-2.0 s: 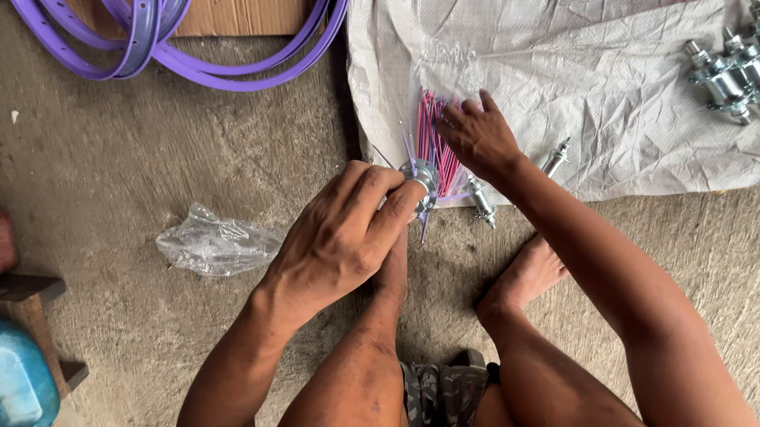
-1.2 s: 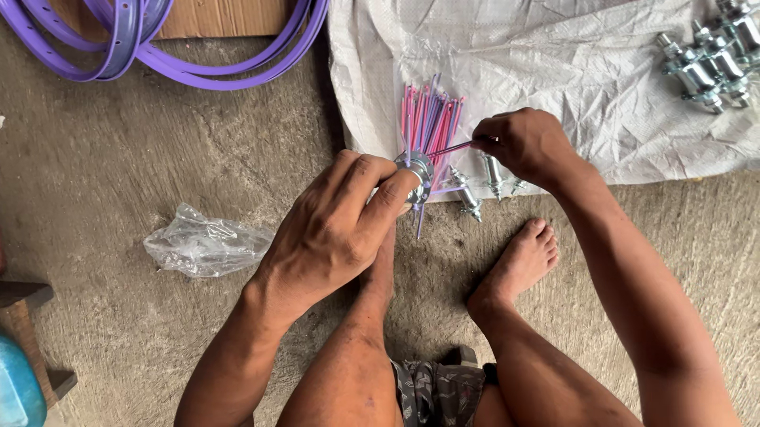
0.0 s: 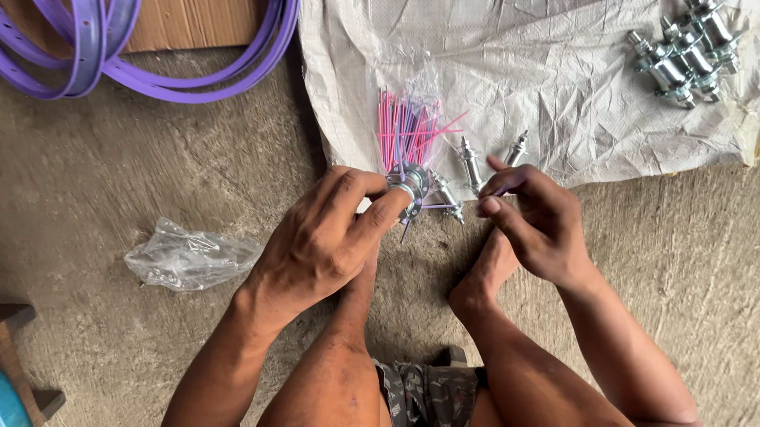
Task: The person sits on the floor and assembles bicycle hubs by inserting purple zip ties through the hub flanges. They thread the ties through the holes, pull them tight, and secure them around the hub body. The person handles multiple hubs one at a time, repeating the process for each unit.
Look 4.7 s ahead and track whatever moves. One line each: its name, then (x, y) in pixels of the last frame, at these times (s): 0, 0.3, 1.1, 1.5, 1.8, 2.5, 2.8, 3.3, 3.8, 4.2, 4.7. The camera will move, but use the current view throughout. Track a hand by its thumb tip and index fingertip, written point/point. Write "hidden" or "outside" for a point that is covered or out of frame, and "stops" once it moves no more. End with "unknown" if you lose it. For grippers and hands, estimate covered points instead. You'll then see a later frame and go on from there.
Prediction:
silver bicycle hub with purple spokes: (407, 190) (413, 194) (425, 210) (425, 207) (423, 201) (415, 203) (438, 217) (446, 236) (435, 249) (424, 255) (424, 250)
purple spoke: (500, 192) (538, 216) (433, 196) hidden hidden hidden hidden hidden hidden hidden hidden
left hand: (376, 212)/(402, 185) (378, 224)/(412, 199) (401, 228)/(429, 208) (411, 213)/(422, 196) (431, 210)/(406, 190) (430, 217)/(396, 204) (425, 257)/(425, 186) (424, 254)/(426, 223) (406, 225)/(424, 274) (429, 235)/(442, 261) (428, 230)/(439, 243)
right hand: (485, 204)/(489, 199) (471, 207)/(472, 200) (440, 218)/(443, 194) (439, 246)/(451, 207) (412, 244)/(422, 214) (429, 234)/(425, 231) (462, 246)/(461, 249) (472, 255)/(470, 256) (463, 270)/(449, 265) (454, 280)/(436, 270) (456, 278)/(438, 266)

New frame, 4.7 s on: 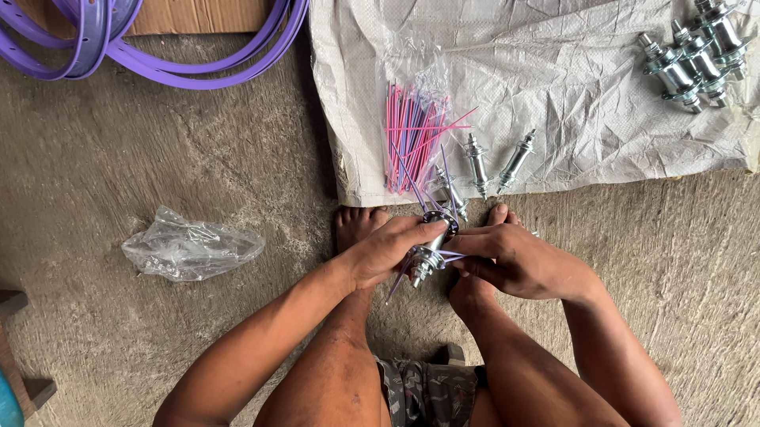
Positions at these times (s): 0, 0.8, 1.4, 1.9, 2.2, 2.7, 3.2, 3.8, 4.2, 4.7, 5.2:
silver bicycle hub with purple spokes: (432, 246) (475, 205) (495, 214) (510, 249) (512, 250) (498, 232) (486, 234) (472, 243) (458, 269) (458, 295) (462, 277)
left hand: (438, 225)/(446, 239) (433, 234)/(441, 207) (457, 234)/(462, 217) (474, 253)/(464, 224) (472, 247)/(462, 223) (456, 240)/(446, 215) (446, 224)/(447, 203) (439, 248)/(432, 229) (435, 255)/(419, 258) (424, 289)/(398, 284) (415, 269)/(401, 259)
right hand: (464, 274)/(446, 262) (493, 234)/(475, 236) (509, 246)/(496, 236) (551, 257)/(532, 231) (496, 251)/(493, 198) (467, 227)/(484, 192) (476, 239)/(482, 216) (491, 262)/(477, 227) (479, 278)/(471, 248) (489, 304)/(473, 254) (490, 282)/(493, 264)

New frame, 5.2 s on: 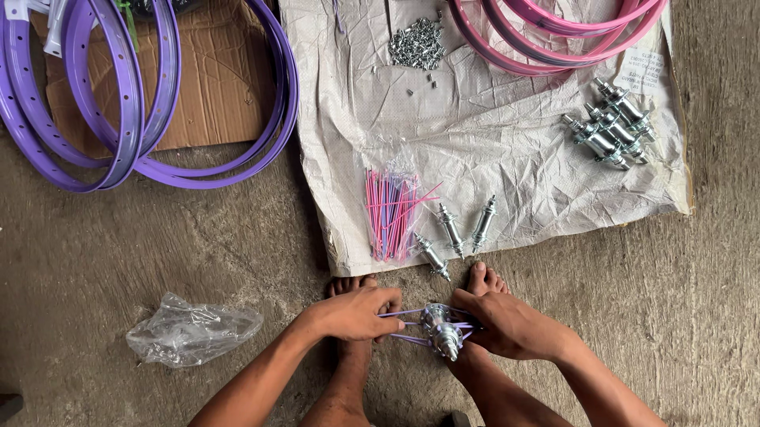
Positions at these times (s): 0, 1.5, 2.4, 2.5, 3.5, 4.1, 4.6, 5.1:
silver bicycle hub with purple spokes: (442, 331) (456, 260) (461, 275) (459, 277) (442, 255) (438, 249) (384, 215) (345, 168)
left hand: (400, 328)/(387, 319) (408, 279)/(403, 269) (401, 268)/(422, 247) (401, 266)/(420, 248) (416, 271)/(414, 257) (430, 282)/(421, 241) (395, 230)/(381, 211) (337, 185)/(333, 173)
right hand: (467, 332)/(467, 316) (473, 279)/(462, 277) (482, 255)/(493, 246) (480, 258)/(498, 252) (469, 269)/(483, 255) (462, 261)/(470, 249) (434, 268)/(440, 223) (437, 233)/(447, 209)

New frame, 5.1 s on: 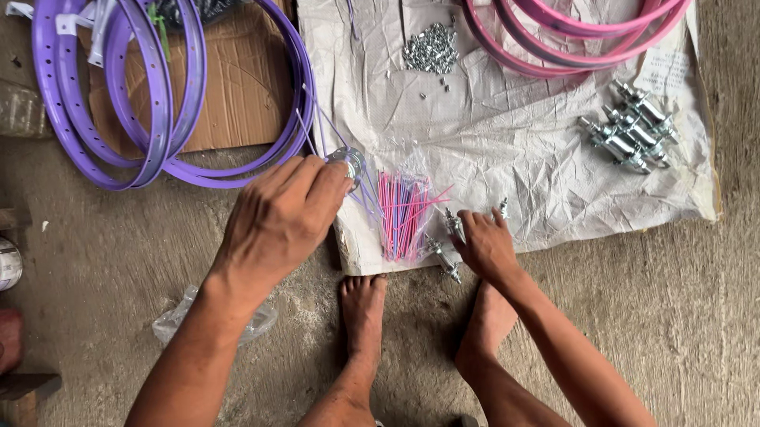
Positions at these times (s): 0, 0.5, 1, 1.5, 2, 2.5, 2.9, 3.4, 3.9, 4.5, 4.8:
silver bicycle hub with purple spokes: (346, 167) (387, 252) (397, 273) (401, 277) (403, 289) (399, 279) (402, 283) (407, 283) (412, 275) (417, 279) (418, 280)
small bunch of pink and purple spokes: hidden hidden hidden hidden hidden (470, 314) (465, 299) (479, 289) (484, 296) (477, 286) (478, 289)
left hand: (338, 183)/(334, 171) (365, 270)/(373, 263) (393, 299)/(389, 280) (404, 295)/(388, 280) (409, 304)/(388, 292) (405, 292)/(389, 285) (404, 292)/(391, 285) (410, 287)/(397, 280) (415, 282)/(397, 276) (420, 283)/(403, 274) (422, 285)/(404, 276)
right hand: (444, 234)/(455, 210) (400, 201)/(388, 192) (391, 206)/(394, 195) (429, 212)/(442, 212) (476, 294)/(473, 286) (472, 315)/(464, 310) (477, 306)/(463, 290) (480, 291)/(478, 279) (479, 284)/(474, 271) (479, 256)/(464, 253) (480, 261)/(462, 256)

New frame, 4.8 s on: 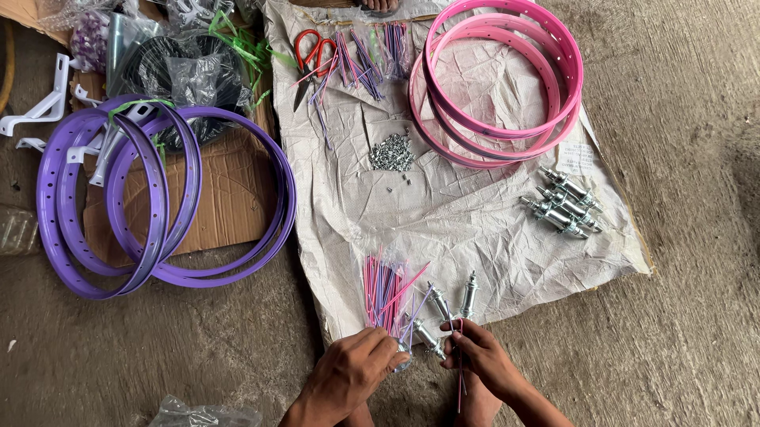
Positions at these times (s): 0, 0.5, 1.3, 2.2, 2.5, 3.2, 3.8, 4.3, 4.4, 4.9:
silver bicycle hub with purple spokes: (401, 355) (400, 353) (400, 357) (391, 342) (393, 340) (392, 347) (397, 343) (399, 339) (401, 340) (416, 354)
small bunch of pink and purple spokes: (460, 361) (458, 361) (458, 360) (443, 327) (442, 317) (428, 358) (436, 358) (445, 349) (447, 354) (515, 360)
purple spoke: hidden hidden hidden hidden hidden hidden (418, 344) (417, 336) (420, 336) (456, 329)
left hand: (406, 359)/(388, 353) (405, 357)/(389, 351) (406, 356)/(390, 352) (396, 341)/(382, 337) (397, 341)/(382, 336) (385, 329)/(380, 327) (391, 354)/(396, 332) (409, 364)/(396, 319) (410, 365)/(396, 319) (430, 369)/(428, 327)
right hand: (457, 332)/(441, 329) (456, 333)/(441, 327) (457, 334)/(442, 329) (445, 339)/(433, 335) (435, 332)/(427, 328) (432, 360)/(423, 343) (440, 365)/(433, 352) (436, 352)/(428, 322) (433, 356)/(425, 331) (484, 334)/(481, 332)

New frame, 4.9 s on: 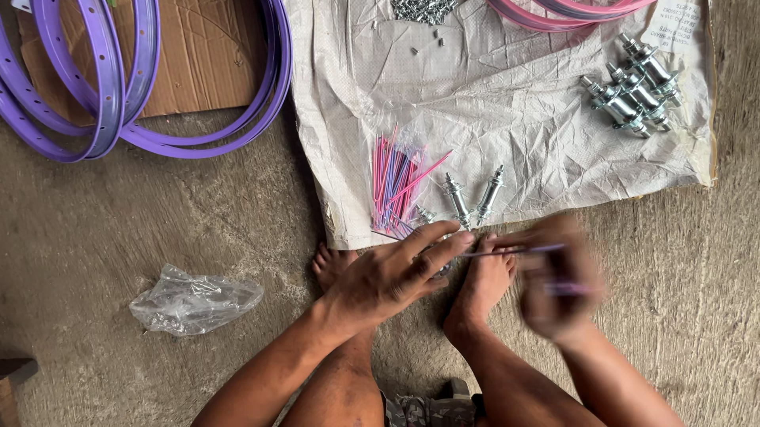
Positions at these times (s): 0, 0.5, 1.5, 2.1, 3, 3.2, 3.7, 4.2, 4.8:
silver bicycle hub with purple spokes: (437, 263) (426, 238) (409, 234) (407, 243) (429, 249) (432, 245) (396, 220) stops
small bunch of pink and purple spokes: (568, 288) (501, 180) (475, 237) (482, 252) (499, 233) (510, 217) (467, 160) (454, 177) (454, 177)
purple spoke: (508, 251) (440, 175) stops
purple spoke: hidden hidden (430, 244) (441, 247) (454, 225) (454, 212) (456, 148) (444, 165) (444, 165)
left hand: (448, 277)/(460, 238) (440, 252)/(438, 206) (416, 242)/(413, 206) (418, 257)/(416, 227) (441, 261)/(439, 214) (452, 262)/(440, 223) (412, 218)/(391, 204) (408, 207)/(386, 198) (406, 216)/(386, 199)
right hand: (531, 252)/(529, 250) (476, 195)/(478, 184) (451, 242)/(445, 241) (457, 257)/(450, 254) (460, 242)/(466, 238) (465, 202)/(483, 213) (451, 150)/(457, 135) (405, 260)/(403, 254) (454, 236)/(447, 233)

